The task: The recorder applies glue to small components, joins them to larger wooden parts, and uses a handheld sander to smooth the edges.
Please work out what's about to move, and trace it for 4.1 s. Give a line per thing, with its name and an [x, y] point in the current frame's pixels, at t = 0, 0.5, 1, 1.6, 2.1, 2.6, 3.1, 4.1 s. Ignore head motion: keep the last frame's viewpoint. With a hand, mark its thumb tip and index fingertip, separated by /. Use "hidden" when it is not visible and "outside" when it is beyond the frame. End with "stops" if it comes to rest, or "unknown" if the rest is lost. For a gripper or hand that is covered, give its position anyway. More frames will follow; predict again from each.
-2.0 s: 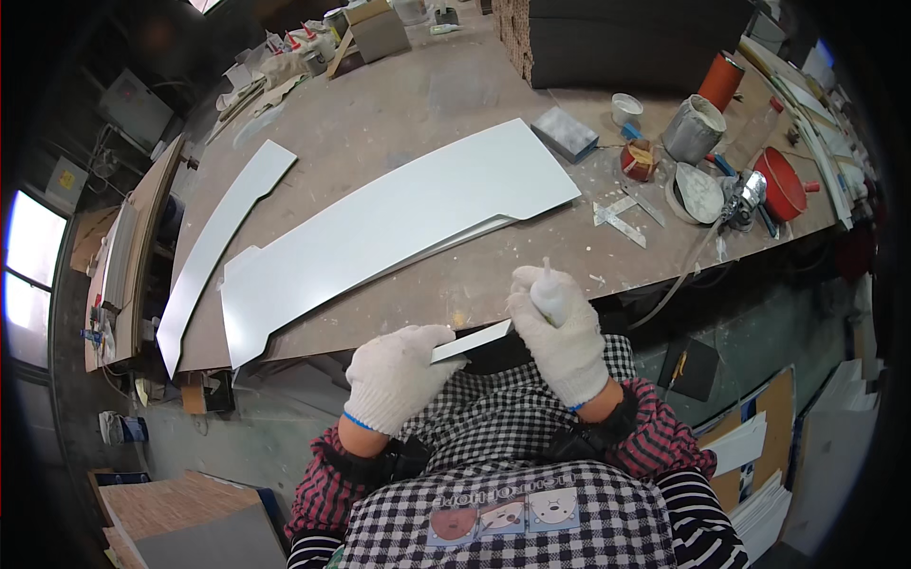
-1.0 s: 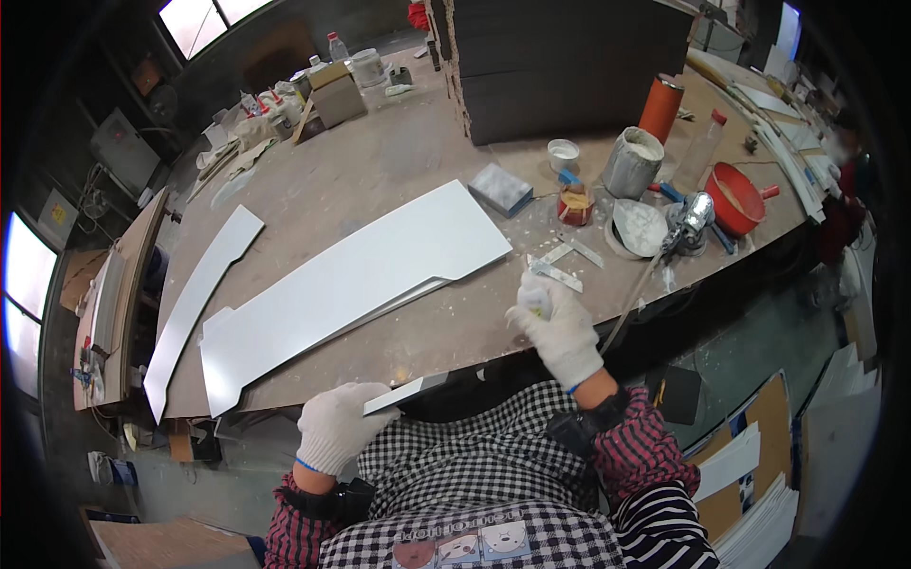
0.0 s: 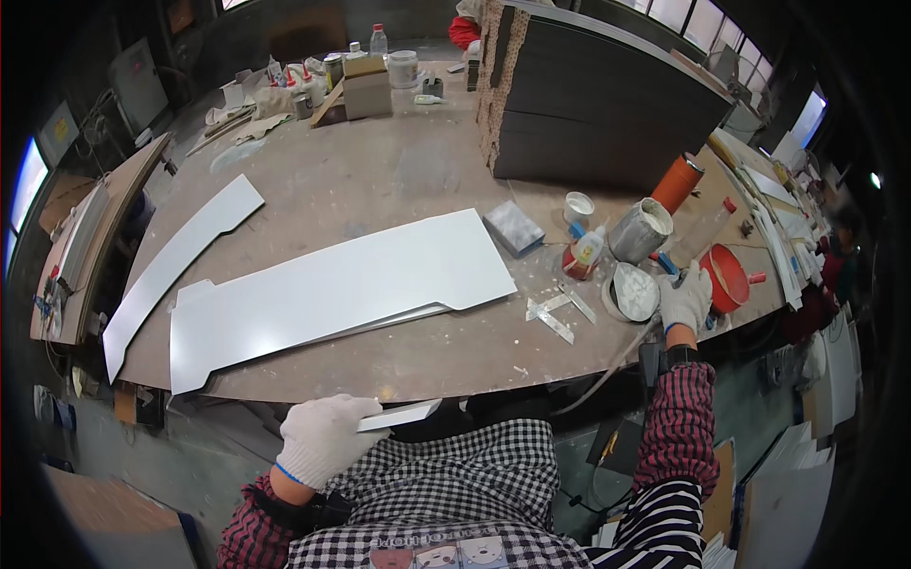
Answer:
white notched panel with a groove: [396, 417] [404, 415] [420, 412] stops
handheld pneumatic sander: [680, 284] [687, 300] [561, 387] [443, 450] [435, 446] [465, 433] [441, 444] [456, 431]
right hand: [672, 277]/[697, 257] [701, 303]/[730, 301] [595, 407]/[626, 316] [513, 465]/[468, 409] [512, 459]/[457, 408] [543, 437]/[505, 359] [519, 449]/[465, 390] [536, 434]/[495, 348]

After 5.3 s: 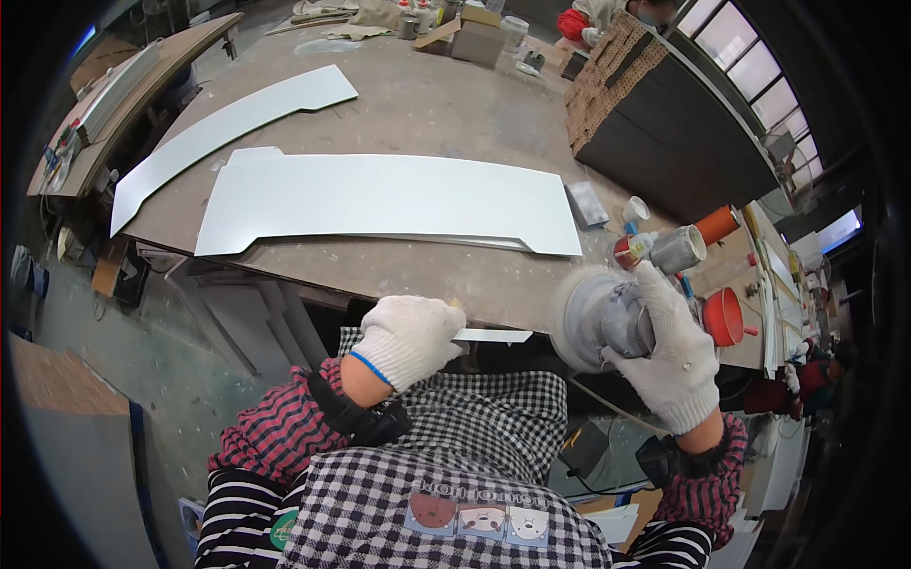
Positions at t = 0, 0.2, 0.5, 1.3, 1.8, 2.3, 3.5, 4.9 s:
white notched panel with a groove: [488, 336] [485, 333] [475, 333] [483, 331] [474, 333] [481, 328] [454, 329] [476, 347]
handheld pneumatic sander: [606, 320] [584, 337] [555, 340] [581, 328] [551, 340] [632, 322] [688, 312] [693, 311]
right hand: [615, 353]/[636, 264] [602, 373]/[613, 286] [582, 378]/[567, 305] [599, 366]/[605, 282] [579, 360]/[552, 294] [632, 352]/[676, 271] [681, 309]/[710, 312] [526, 331]/[541, 294]

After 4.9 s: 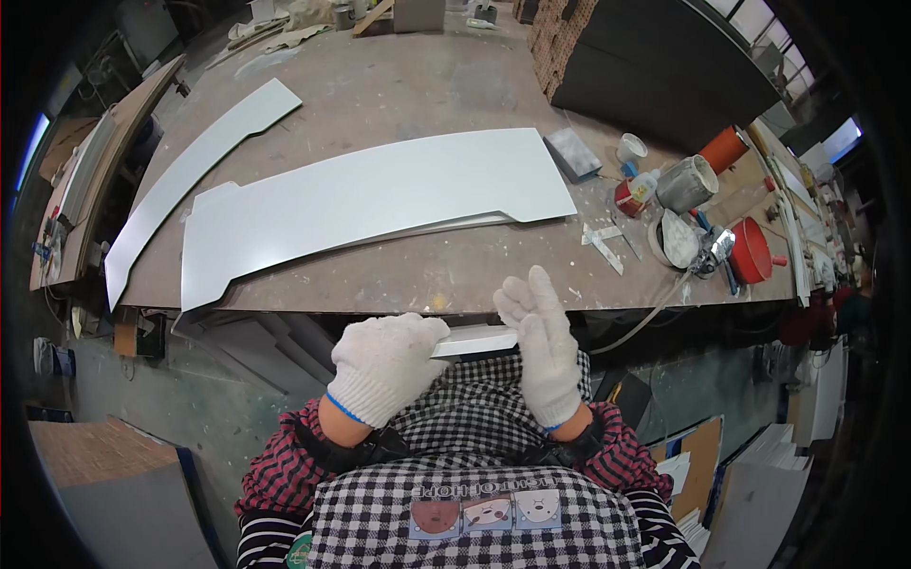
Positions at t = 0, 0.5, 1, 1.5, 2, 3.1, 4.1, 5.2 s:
white notched panel with a groove: [471, 343] [460, 336] [439, 338] [409, 331] [397, 325] [378, 244] [412, 227] [404, 183]
left hand: [444, 361]/[437, 339] [445, 350]/[429, 337] [422, 354]/[413, 330] [371, 348]/[367, 322] [324, 328]/[312, 307] [289, 293]/[285, 239] [253, 237]/[246, 227] [315, 196]/[335, 169]
right hand: [521, 318]/[533, 270] [507, 334]/[528, 289] [458, 343]/[467, 300] [459, 339]/[460, 314] [439, 327]/[439, 303] [441, 330]/[438, 302] [448, 234]/[420, 235] [577, 213]/[582, 192]

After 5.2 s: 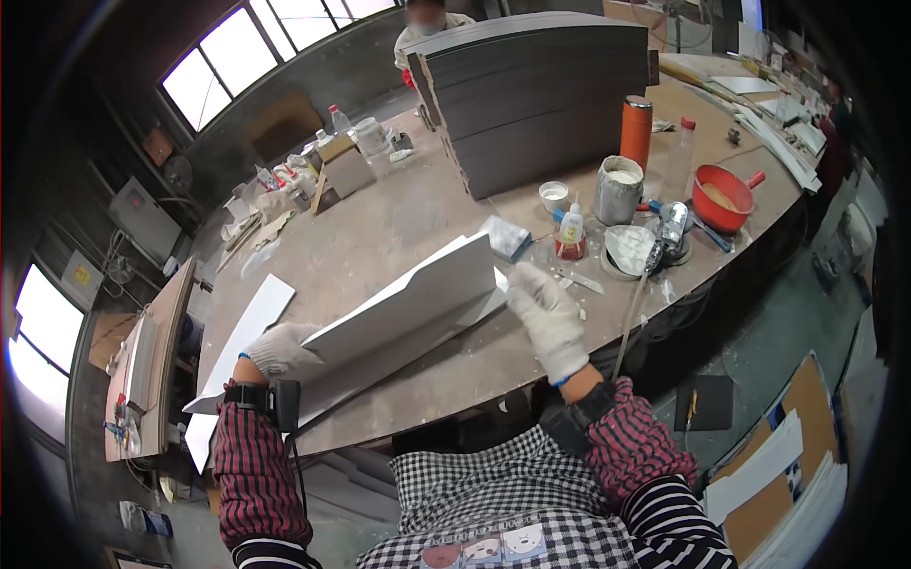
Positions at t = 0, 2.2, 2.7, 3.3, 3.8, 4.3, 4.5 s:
white notched panel with a groove: [382, 330] [330, 374] [335, 371] [337, 369] [320, 386] [340, 392] [341, 390]
small brown sandpaper piece: hidden hidden hidden hidden [423, 357] [503, 385] [498, 390]
left hand: [321, 362]/[330, 337] [321, 383]/[312, 366] [332, 381]/[334, 361] [334, 379]/[337, 360] [346, 400]/[350, 378] [377, 401]/[382, 371] [379, 399]/[383, 371]
right hand: [503, 296]/[509, 272] [407, 377]/[391, 353] [420, 384]/[403, 354] [413, 368]/[402, 357] [437, 372]/[422, 385] [504, 368]/[497, 358] [485, 384]/[489, 354]

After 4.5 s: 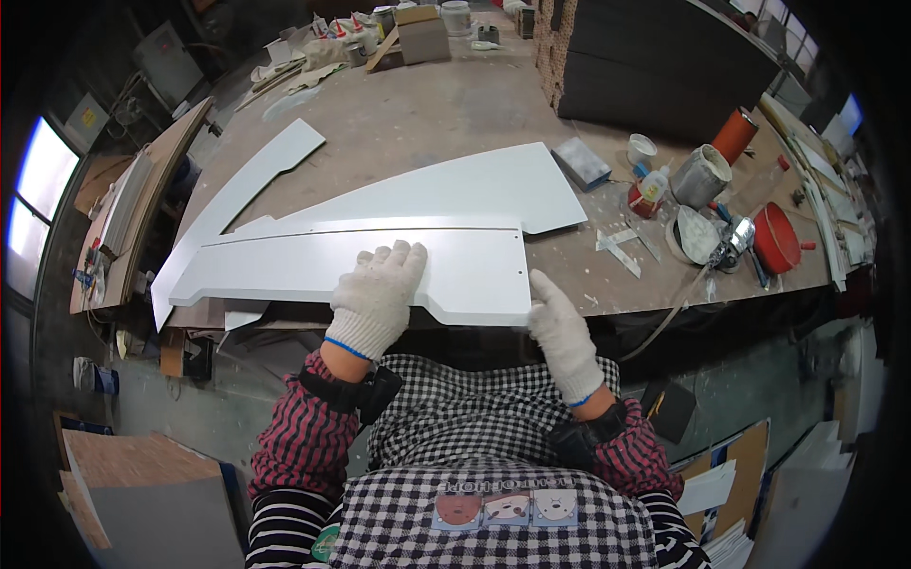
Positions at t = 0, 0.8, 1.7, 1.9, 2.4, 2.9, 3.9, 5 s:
white notched panel with a groove: [353, 265] [354, 253] [349, 251] [342, 253] [340, 254] [323, 258] [333, 253] [392, 249]
small brown sandpaper piece: [534, 316] [524, 310] [518, 316] [524, 318] hidden hidden hidden [522, 359]
left hand: [395, 286]/[410, 254] [387, 273]/[403, 245] [385, 264]/[407, 237] [389, 263]/[410, 239] [406, 277]/[417, 250] [416, 306]/[422, 256] [215, 291]/[205, 261] [413, 351]/[380, 294]
right hand: [527, 305]/[532, 274] [533, 328]/[534, 303] [527, 334]/[526, 310] [534, 330]/[532, 309] [543, 315]/[568, 269] [525, 281]/[526, 243] [537, 271]/[520, 235] [508, 310]/[499, 305]

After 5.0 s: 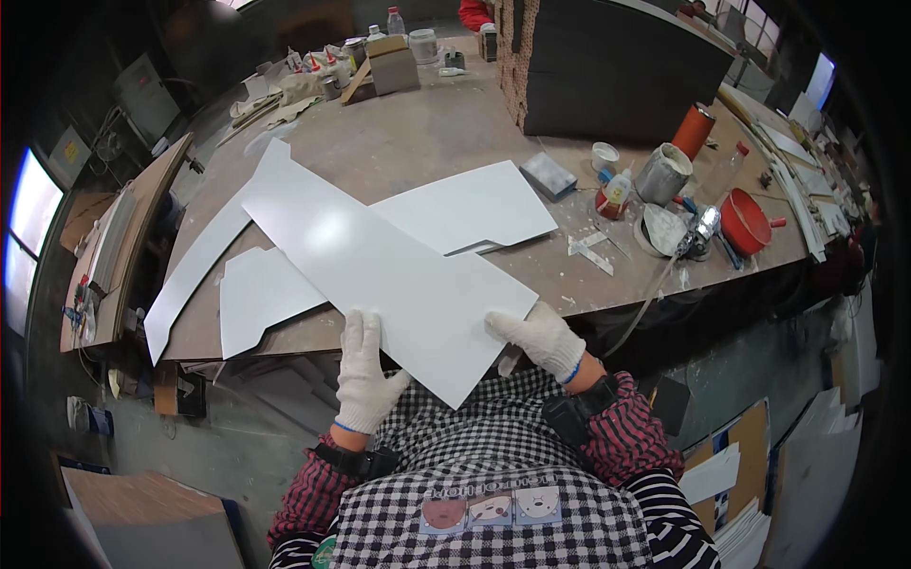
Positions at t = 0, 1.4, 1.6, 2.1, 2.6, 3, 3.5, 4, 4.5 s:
putty-stained metal scraper blade: [594, 257] [594, 257] [594, 257] [580, 249] [563, 286] [540, 289] [544, 285] stops
small brown sandpaper piece: [508, 361] [530, 338] hidden hidden hidden hidden hidden hidden hidden
left hand: [405, 367]/[369, 314] [410, 355]/[403, 326] [425, 339]/[424, 320] [422, 334]/[429, 316] [419, 335]/[429, 316] [426, 333]/[430, 315] stops
right hand: [490, 316]/[482, 314] [544, 308]/[527, 318] [579, 278]/[577, 271] [590, 259]/[590, 250] [569, 306]/[564, 288] [548, 313]/[547, 285] [557, 308]/[552, 280] [563, 307]/[555, 283] [566, 310]/[555, 285]

